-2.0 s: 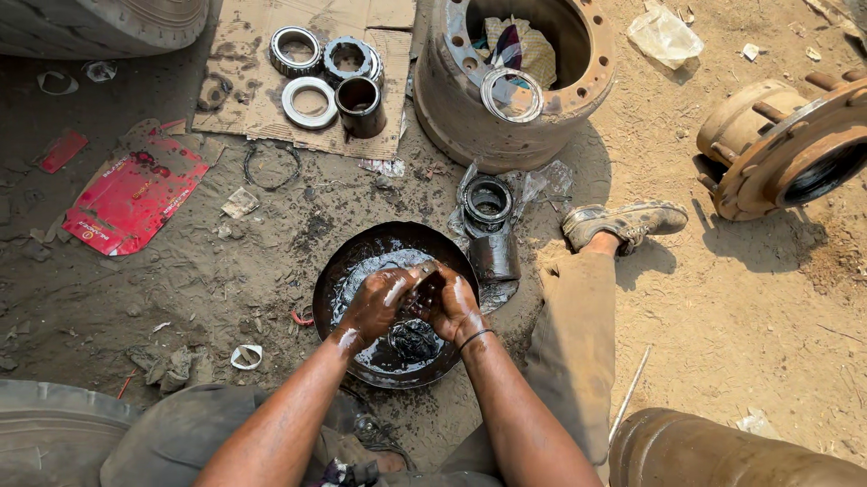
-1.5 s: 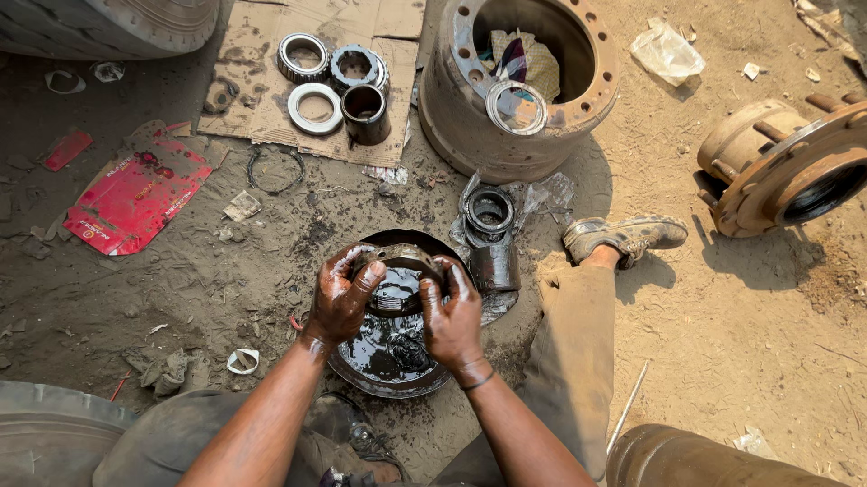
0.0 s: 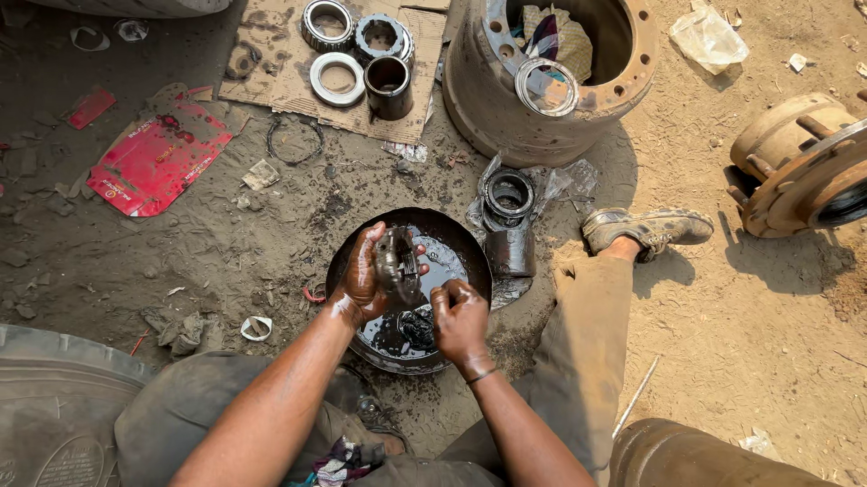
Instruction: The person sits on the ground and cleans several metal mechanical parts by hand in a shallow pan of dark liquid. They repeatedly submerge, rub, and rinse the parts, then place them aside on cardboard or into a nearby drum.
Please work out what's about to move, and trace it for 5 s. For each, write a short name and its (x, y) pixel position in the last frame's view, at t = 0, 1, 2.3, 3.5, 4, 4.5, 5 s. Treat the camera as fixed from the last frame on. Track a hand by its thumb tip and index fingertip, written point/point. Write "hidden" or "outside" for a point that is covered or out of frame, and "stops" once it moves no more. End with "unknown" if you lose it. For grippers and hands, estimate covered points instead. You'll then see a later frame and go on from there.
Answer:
notched metal ring nut: (397, 266) (474, 212) (551, 95) stops
greasy tapered roller bearing: (508, 192) (508, 192) (508, 192) (510, 208) (508, 199) (474, 268) (424, 253)
left hand: (375, 221)/(410, 232) (401, 254)/(404, 268) (425, 302)/(411, 294) (431, 287)/(417, 281) (414, 317)/(402, 283) (411, 297)/(397, 282) (407, 292)/(392, 279)
right hand: (435, 293)/(436, 304) (468, 226)/(472, 215) (421, 326)/(430, 310) (502, 235)/(506, 231) (506, 209)/(524, 212) (480, 281)/(477, 270) (434, 245)/(437, 239)

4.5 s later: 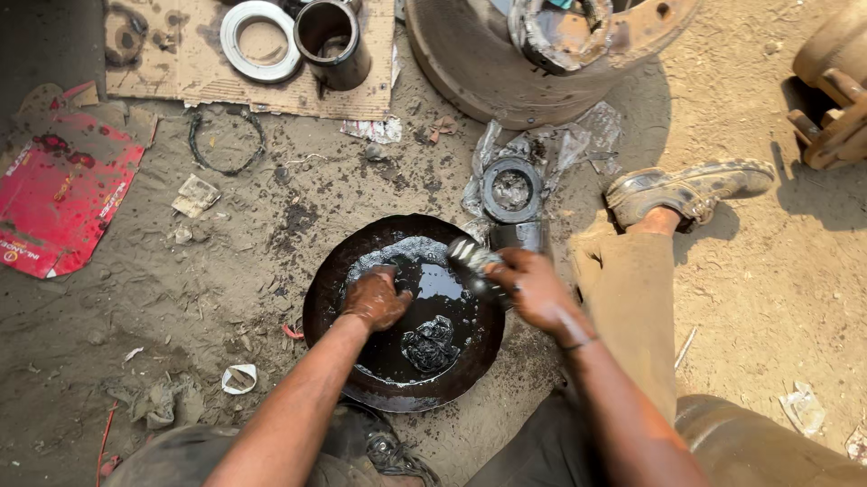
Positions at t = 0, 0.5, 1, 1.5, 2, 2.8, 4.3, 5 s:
greasy tapered roller bearing: (478, 268) (416, 247) (422, 272) stops
thick flat metal spacer ring: (511, 189) (511, 189) (511, 189) (523, 186) (524, 184) (537, 180) (460, 416) (425, 399)
crumpled clear plastic bag: (504, 160) (504, 160) (504, 160) (504, 160) (504, 160) (501, 163) (248, 222) (194, 172)
left hand: (410, 297)/(391, 276) (405, 292)/(385, 274) (416, 311)/(398, 286) (414, 307)/(393, 309) (416, 318)/(393, 322) (418, 318)/(392, 303) (198, 258)/(205, 268) (338, 294)/(304, 298)
right hand: (488, 285)/(482, 268) (426, 236)/(429, 224) (532, 222)/(540, 210) (506, 213)/(512, 206) (506, 207)/(512, 200) (550, 181)/(542, 190) (470, 420)/(465, 418) (429, 402)/(429, 401)

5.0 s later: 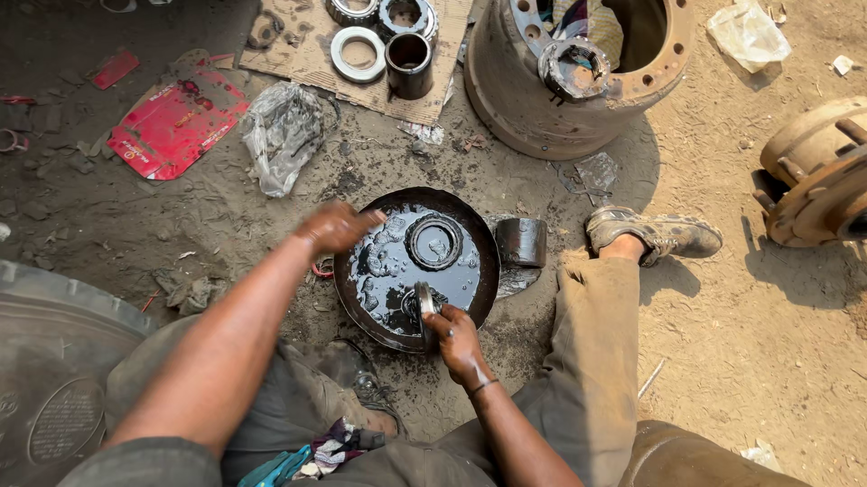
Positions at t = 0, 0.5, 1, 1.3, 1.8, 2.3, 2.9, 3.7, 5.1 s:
thick flat metal spacer ring: (425, 315) (415, 298) (387, 275) (393, 278) (425, 267) (429, 253) (448, 263) (460, 253) (432, 273)
black oil-soaked rag: (410, 306) (420, 303) (429, 300) (434, 299) (436, 258) (450, 248) (452, 262) (438, 281) (427, 305)
left hand: (383, 213)/(351, 223) (415, 252)/(402, 272) (379, 241)/(389, 260) (379, 247)/(390, 260) (423, 235)/(425, 253) (427, 231)/(424, 258) (447, 245)/(424, 281) (447, 231)/(443, 265) (426, 249)/(420, 278)
right hand: (429, 315)/(426, 323) (415, 302)/(425, 289) (449, 308)/(456, 277) (440, 305)/(441, 285) (434, 248)/(447, 242) (449, 268)/(460, 245) (431, 276)/(460, 250) (450, 263)/(448, 268) (420, 300)/(419, 313)

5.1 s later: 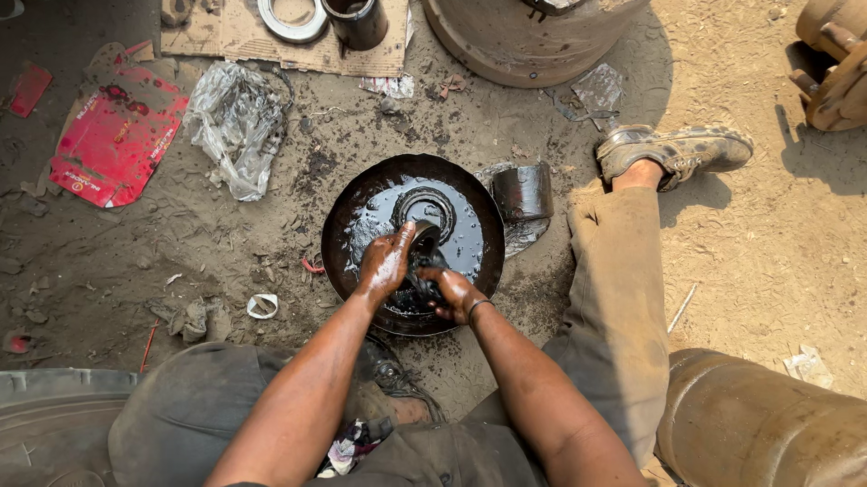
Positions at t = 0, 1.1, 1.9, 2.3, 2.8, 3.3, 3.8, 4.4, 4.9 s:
thick flat metal spacer ring: (421, 249) (384, 265) (393, 270) (396, 267) (392, 276) (407, 268) (410, 253) (385, 268) (388, 272)
black oil-soaked rag: (428, 275) (398, 260) (412, 268) (412, 269) (398, 281) (420, 256) (450, 254) (453, 264) (425, 277)
left hand: (408, 224)/(412, 254) (365, 234)/(378, 244) (375, 230)/(395, 239) (379, 228)/(393, 236) (388, 236)/(357, 242) (409, 244)/(378, 235) (381, 240)/(378, 267) (362, 238)/(367, 249) (369, 245)/(386, 246)
right hand: (419, 273)/(421, 285) (402, 274)/(417, 248) (407, 275)/(423, 259) (406, 278)/(422, 254) (401, 300)/(399, 267) (412, 285)/(427, 251) (460, 277)/(469, 252) (435, 299)/(433, 274) (427, 291)/(433, 264)

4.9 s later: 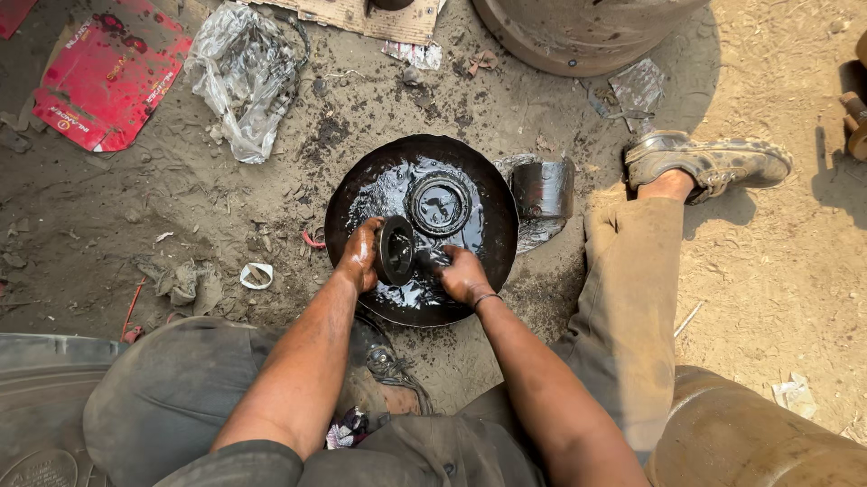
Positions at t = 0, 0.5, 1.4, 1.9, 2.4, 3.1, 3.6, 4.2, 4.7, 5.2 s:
thick flat metal spacer ring: (394, 250) (410, 245) (429, 253) (427, 247) (419, 234) (425, 237) (440, 246) (427, 229) (438, 241) (439, 222)
black oil-soaked rag: (432, 261) (432, 210) (450, 190) (441, 193) (435, 198) (437, 213) (455, 224) (437, 212) (448, 211) (481, 203)
left hand: (377, 220)/(395, 223) (414, 207)/(431, 216) (419, 221)/(440, 214) (431, 241)/(440, 213) (414, 220)/(411, 254) (413, 225)/(404, 251) (421, 237)/(421, 261) (415, 222)/(427, 221) (422, 239)/(442, 226) (369, 180)/(386, 198)
right hand: (432, 275)/(441, 248) (429, 212)/(421, 191) (465, 175)/(475, 167) (460, 174)/(474, 168) (425, 195)/(448, 185) (433, 195)/(427, 198) (457, 183)/(435, 197) (435, 227)/(430, 182) (429, 217)/(427, 203) (467, 216)/(463, 199)

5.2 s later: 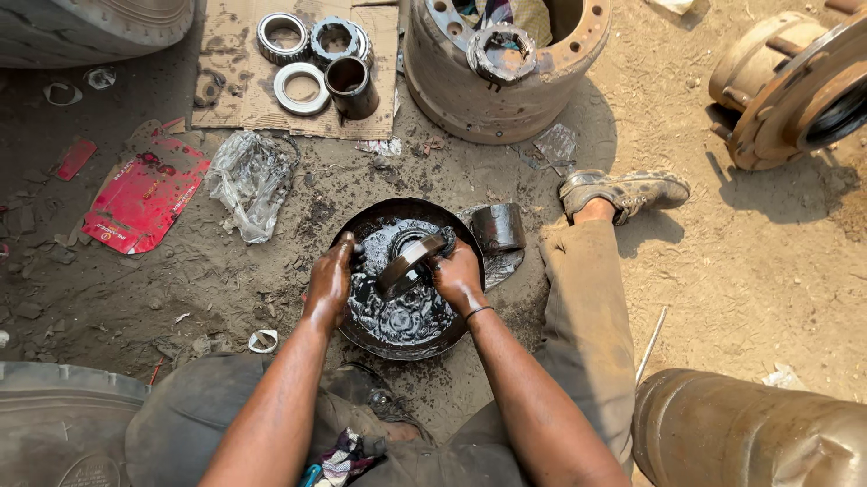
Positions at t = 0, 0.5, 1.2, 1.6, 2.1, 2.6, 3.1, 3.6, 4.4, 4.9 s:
thick flat metal spacer ring: (410, 266) (394, 265) (404, 260) (402, 253) (407, 251) (393, 257) (386, 266) (376, 263) (384, 278) (388, 282)
black oil-soaked rag: (442, 245) (426, 241) (415, 246) (415, 238) (407, 286) (403, 316) (426, 316) (434, 301) (398, 273) (394, 275)
left hand: (346, 239)/(365, 256) (345, 241)/(348, 236) (404, 250)/(389, 280) (400, 248)/(402, 253) (399, 246)/(404, 263) (382, 248)/(389, 266) (367, 241)/(384, 242) (357, 233)/(379, 236) (377, 252)/(404, 264) (377, 252)/(402, 277)
right hand: (432, 257)/(427, 244) (418, 255)/(424, 234) (421, 268)/(428, 232) (417, 262)/(413, 249) (398, 257)/(391, 267) (406, 295)/(402, 303) (435, 336)/(419, 324) (429, 294)/(431, 280) (390, 288)/(402, 255) (402, 324)/(377, 266)

